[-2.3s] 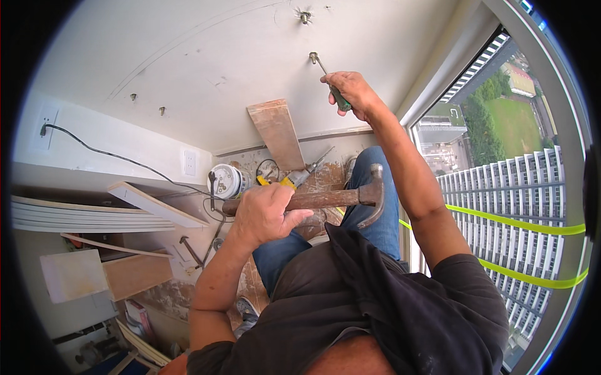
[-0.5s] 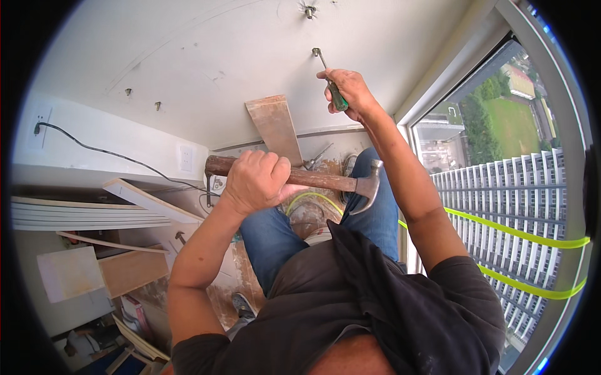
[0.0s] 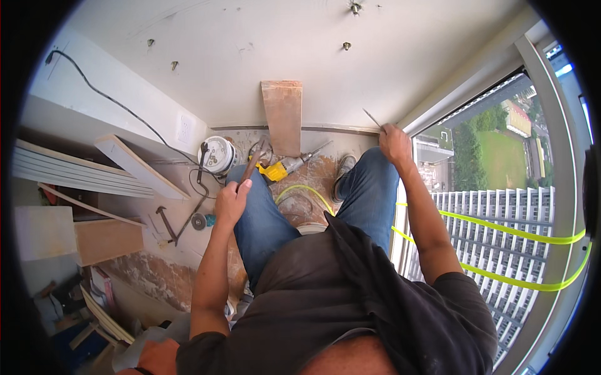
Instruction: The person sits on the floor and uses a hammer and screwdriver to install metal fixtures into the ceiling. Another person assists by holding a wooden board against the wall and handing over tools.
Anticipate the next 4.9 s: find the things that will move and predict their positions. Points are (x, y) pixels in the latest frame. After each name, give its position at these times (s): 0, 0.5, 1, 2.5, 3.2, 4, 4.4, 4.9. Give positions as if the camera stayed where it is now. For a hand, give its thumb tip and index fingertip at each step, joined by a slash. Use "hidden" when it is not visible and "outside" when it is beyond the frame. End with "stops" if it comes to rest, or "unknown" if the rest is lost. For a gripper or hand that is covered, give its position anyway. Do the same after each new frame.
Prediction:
claw hammer with thick wooden handle: (250, 169) (239, 160) (240, 162) (260, 152) (255, 157) (255, 156) (253, 157) (249, 161)
green-handled screwdriver: (380, 127) (390, 132) (390, 133) (364, 62) (362, 65) (365, 65) (368, 64) (361, 89)
left hand: (248, 180)/(239, 193) (238, 173)/(237, 193) (239, 173)/(237, 193) (257, 167)/(249, 180) (254, 169)/(246, 185) (254, 168)/(247, 188) (254, 169)/(247, 185) (249, 178)/(245, 192)
right hand: (383, 129)/(384, 131) (389, 137)/(391, 138) (390, 137)/(392, 138) (355, 41)/(350, 48) (355, 43)/(343, 49) (353, 43)/(351, 47) (354, 43)/(354, 47) (343, 70)/(345, 77)

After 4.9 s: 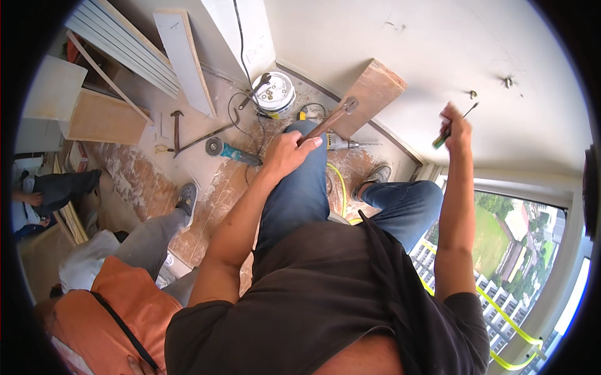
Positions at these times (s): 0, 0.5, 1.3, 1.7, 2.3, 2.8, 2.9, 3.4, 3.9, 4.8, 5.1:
claw hammer with thick wooden handle: (325, 125) (261, 157) hidden hidden hidden hidden hidden hidden hidden hidden hidden
green-handled screwdriver: (451, 129) (359, 182) hidden hidden hidden hidden hidden hidden hidden hidden hidden
small metal nut: hidden hidden hidden hidden (343, 121) (447, 118) (460, 112) (468, 101) stops
left hand: (317, 140)/(299, 150) (265, 166)/(257, 171) (281, 114)/(277, 113) (272, 104)/(267, 105) (341, 124)/(346, 115) (318, 127)/(311, 116) (310, 126)/(300, 116) stops
right hand: (448, 104)/(444, 110) (351, 170)/(351, 171) (334, 153)/(333, 149) (331, 152)/(330, 148) (344, 128)/(343, 123) (443, 120)/(442, 115) (457, 114)/(456, 110) (465, 100)/(468, 102) (466, 96)/(469, 100) stops

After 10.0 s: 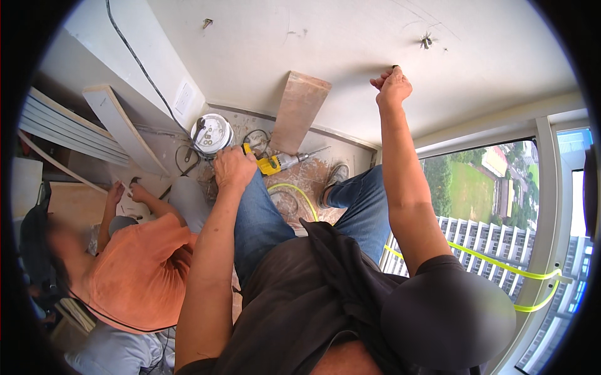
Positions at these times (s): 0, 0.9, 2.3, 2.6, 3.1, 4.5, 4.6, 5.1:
right hand: (395, 66)/(387, 72) (392, 70)/(398, 75) (394, 73)/(389, 71) (397, 73)/(391, 73) (394, 63)/(390, 70) (404, 67)/(403, 72) (407, 71)/(404, 77) (401, 67)/(394, 74)

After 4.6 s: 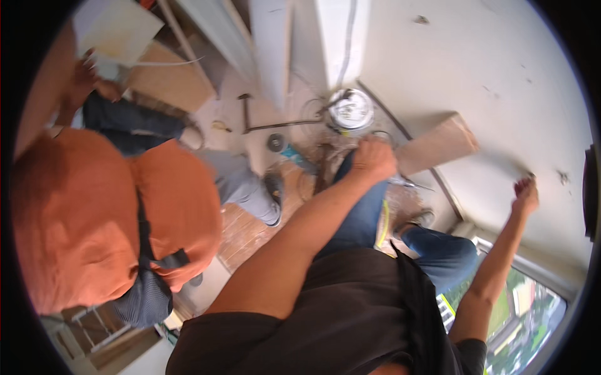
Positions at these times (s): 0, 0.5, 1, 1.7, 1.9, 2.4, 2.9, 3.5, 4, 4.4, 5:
steel crowbar: (284, 124) (284, 124) (284, 124) (284, 124) (284, 124) (279, 129) (274, 132) (252, 174) (400, 231) (452, 232) (492, 271)
left hand: (388, 158)/(380, 151) (382, 152)/(373, 146) (381, 152)/(372, 145) (339, 136)/(335, 138) (292, 146)/(289, 147) (290, 135)/(290, 131) (273, 139)/(274, 139) (269, 163)/(263, 157) (436, 223)/(426, 220) (398, 252)/(396, 242) (442, 304)/(437, 300)
right hand: (530, 172)/(525, 174) (530, 167)/(522, 168) (527, 164)/(520, 167) (533, 176)/(528, 182) (538, 183)/(534, 189) (543, 194)/(539, 199) (542, 188)/(536, 194) (530, 172)/(522, 180) (467, 197)/(461, 179) (506, 204)/(504, 192) (512, 238)/(509, 222)

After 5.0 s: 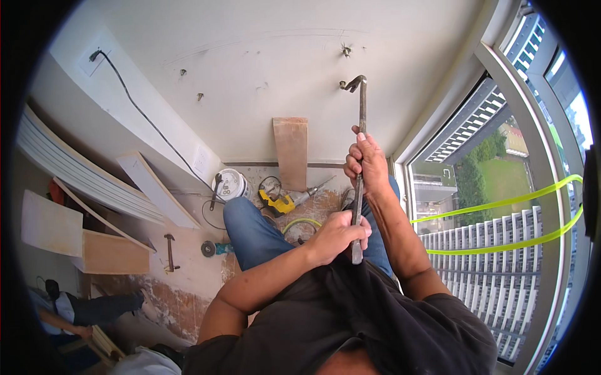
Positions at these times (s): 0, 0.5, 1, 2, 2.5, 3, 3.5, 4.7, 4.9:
steel crowbar: (361, 167) (361, 156) (359, 152) (349, 140) (346, 135) (347, 121) (345, 131) (339, 125) (342, 140)
left hand: (369, 229)/(364, 232) (375, 210)/(375, 216) (376, 209)/(376, 212) (390, 236)/(375, 198) (406, 235)/(405, 215) (424, 233)/(415, 210) (401, 245)/(397, 225) (418, 216)/(401, 206) (394, 231)/(385, 217)
right hand: (361, 133)/(352, 129) (359, 126)/(354, 122) (354, 124)/(350, 122) (354, 110)/(358, 118) (371, 139)/(351, 134) (371, 134)/(351, 133) (360, 148)/(342, 149) (351, 125)/(339, 129) (335, 142)/(330, 140)

